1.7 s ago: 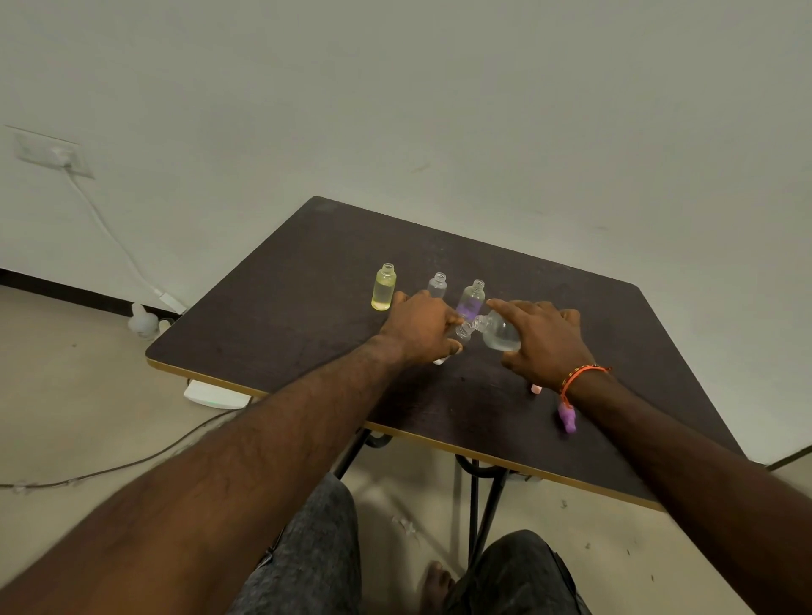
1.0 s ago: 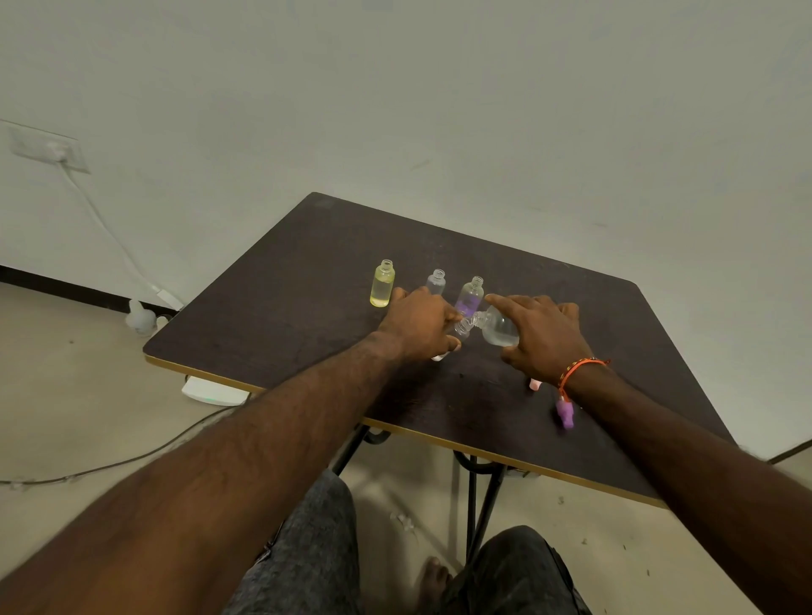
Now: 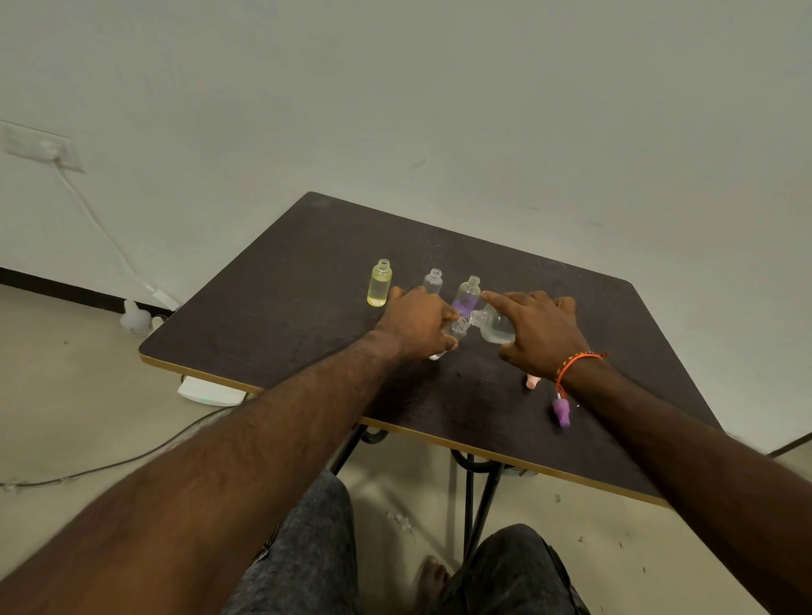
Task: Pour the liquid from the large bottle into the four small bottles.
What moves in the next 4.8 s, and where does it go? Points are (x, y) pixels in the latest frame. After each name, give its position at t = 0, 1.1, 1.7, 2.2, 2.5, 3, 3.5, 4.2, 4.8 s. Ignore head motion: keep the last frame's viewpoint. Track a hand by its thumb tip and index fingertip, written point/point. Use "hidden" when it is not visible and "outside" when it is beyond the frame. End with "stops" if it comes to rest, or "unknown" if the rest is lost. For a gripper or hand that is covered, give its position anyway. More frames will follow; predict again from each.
large clear bottle: (499, 327) (491, 330) (490, 334) (483, 336) (464, 330) (432, 314) (445, 321) (513, 329) (518, 332)
small clear bottle: (448, 339) (444, 337) (435, 337) (433, 333) (387, 313) (360, 282) stops
small bottle with purple label: (467, 297) (467, 297) (467, 297) (467, 297) (467, 297) (467, 297) (467, 297) (467, 297) (476, 320)
left hand: (456, 338)/(453, 313) (451, 337)/(445, 316) (445, 335)/(433, 321) (442, 337)/(426, 319) (394, 312)/(375, 305) (365, 284)/(350, 268) (380, 301)/(358, 234) (478, 295)/(461, 267) (488, 323)/(469, 307)
right hand: (497, 348)/(488, 288) (487, 352)/(483, 294) (475, 334)/(500, 289) (467, 340)/(511, 294) (446, 334)/(486, 290) (415, 321)/(449, 277) (431, 328)/(469, 283) (498, 335)/(532, 296) (503, 338)/(536, 297)

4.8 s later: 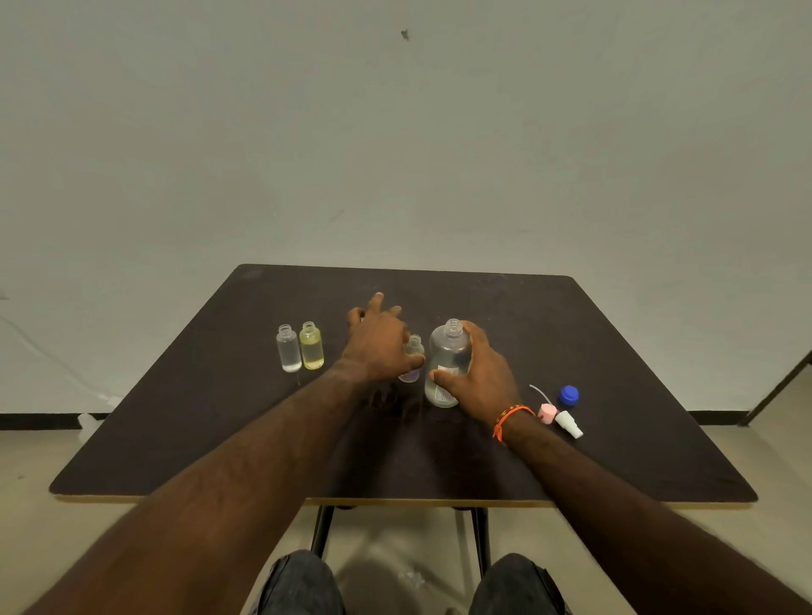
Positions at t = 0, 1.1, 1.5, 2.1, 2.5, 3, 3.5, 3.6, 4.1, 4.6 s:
large clear bottle: (448, 364) (428, 352) (420, 363) (425, 365) (426, 363) stops
small bottle with purple label: (412, 359) (371, 384) (373, 383) (379, 381) stops
left hand: (424, 359)/(405, 346) (382, 387)/(365, 363) (383, 385)/(370, 357) (388, 384)/(377, 355) stops
right hand: (434, 375)/(458, 324) (419, 376)/(424, 322) (420, 384)/(415, 331) (428, 385)/(416, 331) (429, 385)/(417, 329) (431, 382)/(414, 328) stops

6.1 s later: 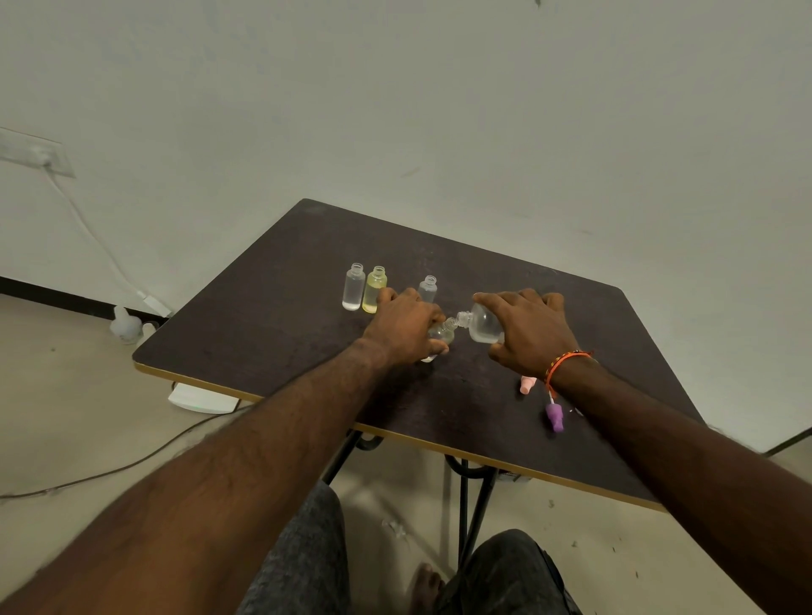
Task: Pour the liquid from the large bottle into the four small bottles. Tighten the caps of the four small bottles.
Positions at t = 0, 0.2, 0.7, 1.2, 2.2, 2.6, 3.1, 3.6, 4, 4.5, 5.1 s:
large clear bottle: (487, 325) (486, 325) (487, 324) (478, 328) (516, 343) (520, 338) (529, 317) stops
small bottle with purple label: (439, 339) (438, 338) (440, 338) (434, 338) (452, 328) (463, 315) stops
left hand: (448, 345)/(439, 317) (447, 345)/(439, 316) (447, 344)/(439, 316) (443, 343)/(432, 316) (462, 329)/(448, 313) (472, 316)/(458, 302) (472, 317)/(458, 301) (472, 316)/(458, 296) (480, 316)/(457, 285) (447, 348)/(429, 294) (476, 324)/(453, 282)
right hand: (491, 347)/(481, 292) (491, 346)/(481, 292) (490, 348)/(481, 292) (479, 349)/(480, 298) (488, 350)/(524, 309) (487, 350)/(523, 307) (499, 328)/(538, 290) (505, 327)/(556, 285) (549, 335)/(573, 298) (502, 357)/(505, 324) (518, 354)/(515, 341)

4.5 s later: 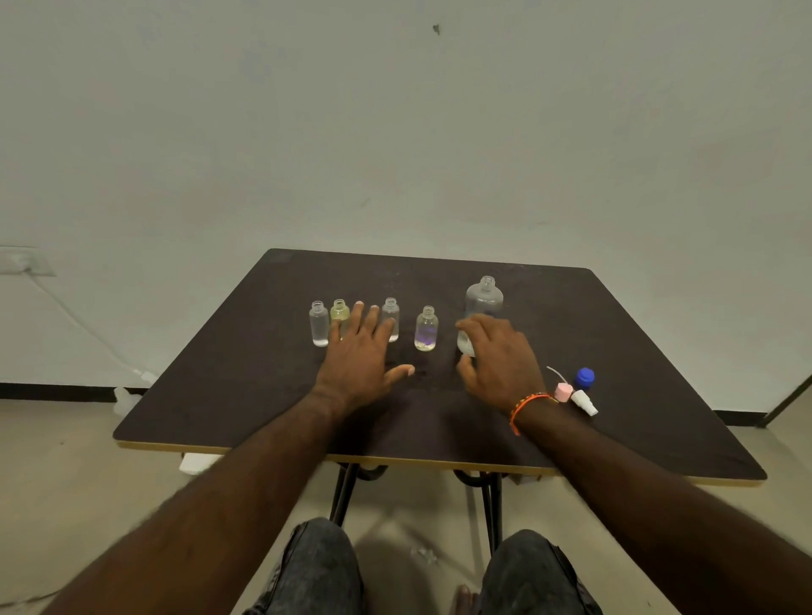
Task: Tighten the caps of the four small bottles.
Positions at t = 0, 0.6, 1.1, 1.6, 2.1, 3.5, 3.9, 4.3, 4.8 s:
small bottle with purple label: (426, 330) (426, 330) (436, 334) (431, 367) stops
pink spray cap: (501, 382) (501, 382) (501, 382) (484, 377) (456, 294) (434, 339) stops
left hand: (412, 363)/(388, 315) (440, 334)/(412, 299) (447, 337)/(427, 333) (438, 377)/(423, 348) (438, 377)/(425, 349) (440, 377)/(431, 357) (440, 377)/(433, 356) (441, 377)/(432, 358) (440, 379)/(431, 365)
right hand: (465, 361)/(462, 329) (482, 354)/(479, 343) (519, 364)/(512, 349) (482, 376)/(477, 370) (448, 300)/(455, 293) (424, 346)/(440, 318) stops

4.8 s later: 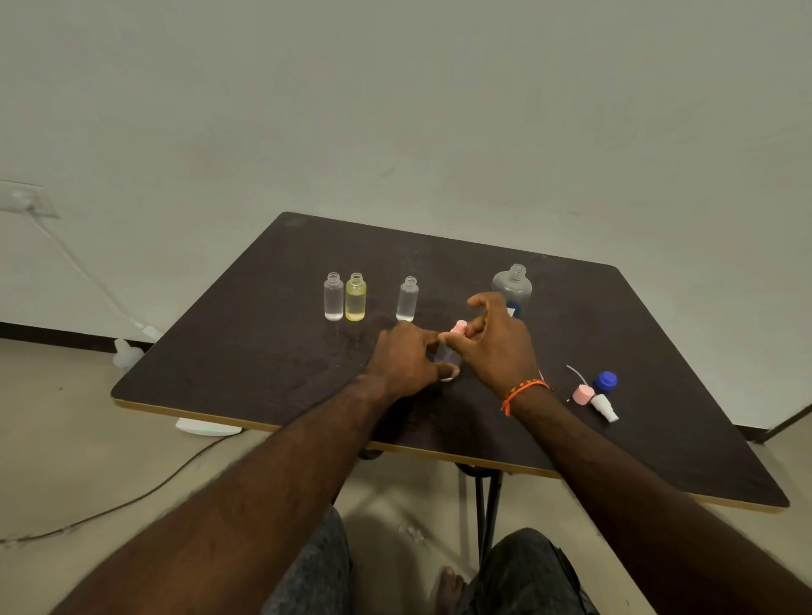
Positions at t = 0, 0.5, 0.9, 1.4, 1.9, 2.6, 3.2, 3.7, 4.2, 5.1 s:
small bottle with purple label: (448, 360) (447, 361) (444, 352) (436, 319) stops
small clear bottle: (406, 301) (406, 301) (406, 301) (406, 301) (406, 301) (405, 313) (442, 355) (463, 356) stops
pink spray cap: (458, 328) (456, 329) (453, 321) (444, 291) stops
purple spray cap: hidden hidden hidden hidden hidden hidden hidden hidden (524, 302) (476, 327)
left hand: (457, 369)/(448, 353) (455, 370)/(446, 355) (453, 358)/(446, 341) (440, 327)/(432, 314) (413, 290)/(408, 271) (414, 307)/(407, 293) (458, 356)/(442, 338) (477, 358)/(465, 339) (478, 362)/(465, 342) (475, 363)/(464, 348)
right hand: (445, 334)/(470, 300) (442, 334)/(466, 297) (452, 318)/(457, 295) (442, 294)/(449, 271) (455, 296)/(461, 268) (472, 341)/(469, 328) (506, 375)/(509, 367) (538, 382)/(550, 379) (522, 308)/(509, 291) (465, 338)/(479, 303)

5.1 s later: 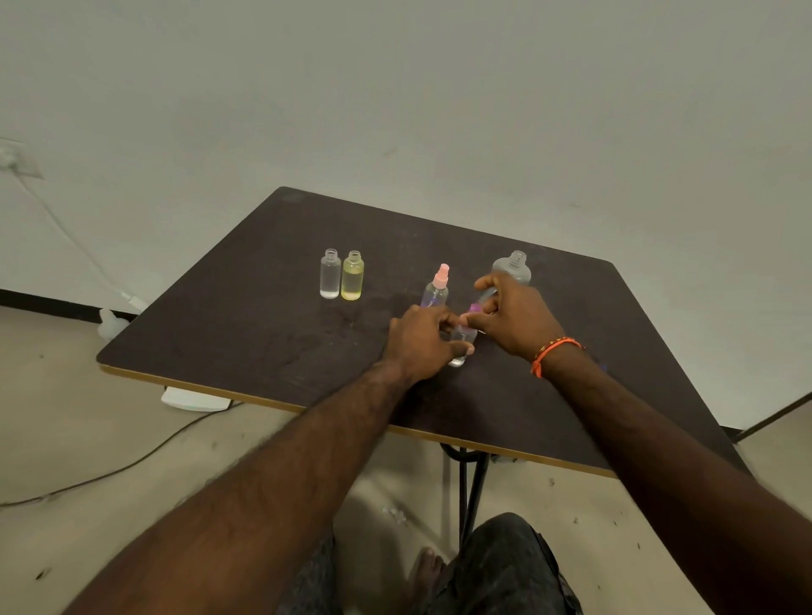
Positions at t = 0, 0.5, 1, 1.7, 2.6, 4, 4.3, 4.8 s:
small clear bottle: (462, 344) (461, 346) (460, 347) (462, 346) (440, 340) (418, 285) stops
small yellow bottle: (351, 276) (351, 276) (351, 276) (351, 276) (351, 276) (351, 276) (353, 275) (365, 300)
purple spray cap: (475, 311) (473, 313) (471, 316) (471, 314) (447, 309) (422, 267) stops
left hand: (471, 348)/(460, 332) (468, 347)/(456, 338) (469, 347)/(456, 337) (469, 349)/(455, 340) (445, 339)/(432, 324) (375, 269)/(359, 228) (363, 286)/(351, 259) (380, 309)/(361, 292)
right hand: (463, 321)/(479, 287) (455, 324)/(481, 282) (455, 325)/(483, 282) (455, 326)/(486, 279) (436, 316)/(452, 279) (414, 293)/(409, 275) (374, 301)/(372, 276) (390, 313)/(390, 298)

